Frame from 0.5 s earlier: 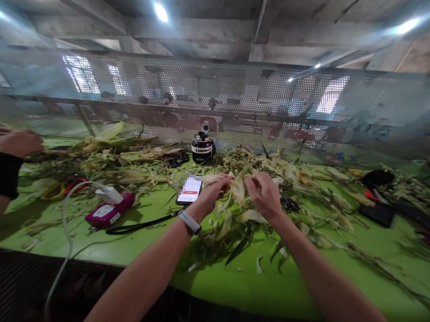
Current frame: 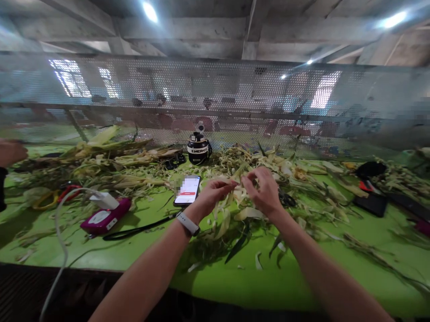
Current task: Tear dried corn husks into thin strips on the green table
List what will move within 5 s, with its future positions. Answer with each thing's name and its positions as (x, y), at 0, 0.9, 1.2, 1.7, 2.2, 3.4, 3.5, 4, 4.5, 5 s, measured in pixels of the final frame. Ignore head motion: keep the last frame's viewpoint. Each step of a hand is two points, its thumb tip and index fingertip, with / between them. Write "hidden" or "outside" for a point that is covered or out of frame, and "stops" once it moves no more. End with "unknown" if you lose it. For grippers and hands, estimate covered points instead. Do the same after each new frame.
pale corn husk: (239, 185) (243, 175) (228, 176) (238, 184) (236, 176) (225, 178) (226, 179) (225, 180) (228, 181) (229, 182)
left hand: (238, 187)/(236, 189) (247, 195)/(246, 199) (233, 182)/(232, 182) (240, 190)/(238, 192) (231, 180)/(230, 181) (230, 178)/(232, 177) (231, 179)/(233, 177) (231, 179)/(229, 179) (235, 181)/(234, 180) (234, 184)/(233, 180)
right hand: (239, 181)/(240, 183) (241, 174)/(239, 180) (238, 179)/(237, 184) (241, 178)/(242, 183) (259, 167)/(259, 166) (227, 196)/(226, 193) (226, 197)/(225, 192) (226, 194)/(229, 198) (232, 188)/(235, 190) (235, 188)/(237, 186)

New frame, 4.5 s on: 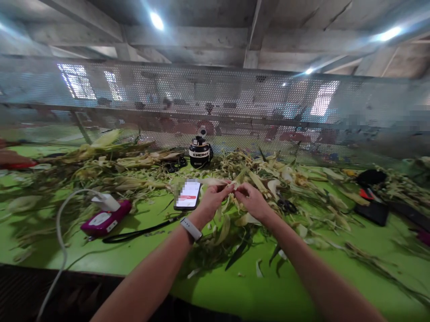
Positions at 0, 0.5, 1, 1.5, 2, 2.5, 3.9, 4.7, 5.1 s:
pale corn husk: (229, 185) (230, 187) (244, 177) (247, 179) (233, 183) (228, 181) (236, 183) stops
left hand: (237, 186)/(235, 185) (235, 189)/(234, 185) (243, 195)/(239, 187) (245, 198)/(244, 200) (229, 181)/(231, 181) (224, 179)/(223, 178) unknown
right hand: (234, 193)/(236, 195) (236, 192)/(238, 191) (239, 185)/(239, 187) (241, 183)/(245, 187) (236, 188)/(237, 194) (231, 192)/(235, 203) (240, 184)/(241, 187) stops

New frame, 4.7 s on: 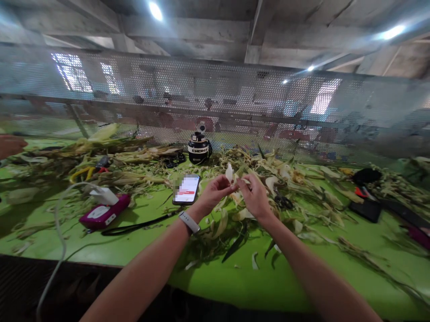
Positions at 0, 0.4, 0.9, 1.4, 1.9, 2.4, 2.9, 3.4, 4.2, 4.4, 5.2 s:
pale corn husk: (230, 176) (231, 177) (224, 175) (234, 186) (234, 185) (236, 183) (234, 184) (232, 182) (228, 183) (229, 183) (234, 184)
left hand: (239, 187)/(230, 187) (238, 186)/(231, 188) (231, 180)/(224, 180) (238, 189)/(237, 187) (237, 189)/(234, 189) (233, 188)/(236, 188) (234, 188)/(231, 177) (229, 183)/(226, 173) (226, 180)/(222, 167) (229, 181)/(226, 166) (234, 191)/(234, 167)
right hand: (239, 179)/(239, 184) (239, 179)/(241, 182) (233, 186)/(232, 188) (237, 183)/(237, 184) (236, 185)/(235, 187) (238, 183)/(238, 185) (236, 185)/(236, 189) (236, 180)/(241, 179) (234, 186)/(233, 187) (233, 186)/(232, 187) (238, 181)/(237, 183)

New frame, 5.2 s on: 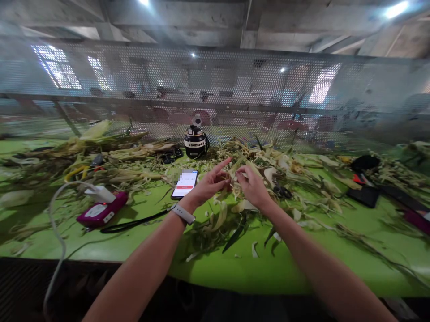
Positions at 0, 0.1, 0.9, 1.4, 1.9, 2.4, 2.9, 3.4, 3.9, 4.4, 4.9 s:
left hand: (233, 183)/(231, 159) (232, 182)/(231, 160) (228, 175)/(220, 170) (229, 178)/(222, 174) (233, 181)/(224, 177) (237, 186)/(224, 177) (234, 182)/(229, 176) (237, 188)/(231, 178) (244, 208)/(244, 202) (241, 189)/(238, 185) (242, 190)/(239, 189)
right hand: (236, 173)/(235, 175) (236, 173)/(235, 175) (237, 170)/(242, 165) (232, 176)/(234, 177) (232, 177)/(231, 179) (235, 180)/(235, 176) (234, 181)/(235, 179) (236, 178)/(237, 180) (240, 169)/(242, 171) (244, 164)/(245, 176) (239, 168)/(244, 176)

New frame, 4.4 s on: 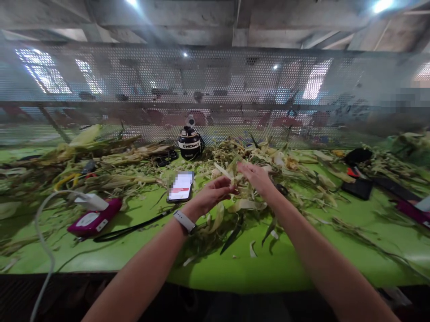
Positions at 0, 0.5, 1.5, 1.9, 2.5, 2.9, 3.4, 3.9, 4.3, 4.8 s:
pale corn husk: (228, 174) (227, 178) (222, 171) (225, 174) (228, 174) (219, 178) (228, 171) (229, 176) (226, 177) (229, 172)
left hand: (236, 189)/(233, 185) (237, 190)/(235, 189) (224, 174)/(221, 174) (229, 178)/(227, 172) (231, 183)/(225, 178) (237, 193)/(236, 183) (235, 186)/(237, 187) (238, 192)/(237, 193) (235, 185)/(235, 188) (233, 182)/(233, 184)
right hand: (238, 163)/(240, 175) (234, 168)/(239, 176) (221, 196)/(229, 198) (231, 169)/(235, 184) (235, 172)/(237, 173) (221, 185)/(216, 180) (228, 172)/(229, 173) (229, 170)/(233, 179) (230, 176)/(238, 184) (238, 164)/(243, 168)

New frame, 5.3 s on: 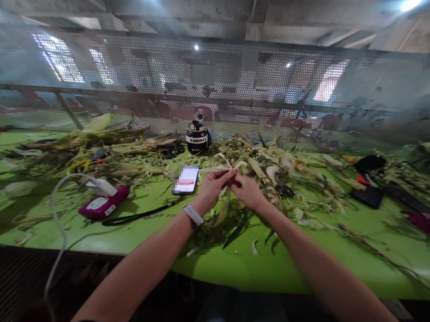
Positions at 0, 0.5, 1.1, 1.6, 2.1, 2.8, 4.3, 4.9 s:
left hand: (236, 174)/(234, 171) (236, 177)/(233, 174) (247, 194)/(243, 196) (243, 184)/(242, 187) (234, 170)/(235, 170) (230, 170)/(225, 168) (235, 173)/(234, 177) (239, 175)/(237, 179)
right hand: (230, 186)/(231, 191) (229, 193)/(237, 197) (230, 177)/(226, 179) (242, 175)/(254, 186) (244, 166)/(249, 170) (231, 177)/(233, 183) (233, 177)/(234, 181) (238, 170)/(240, 175)

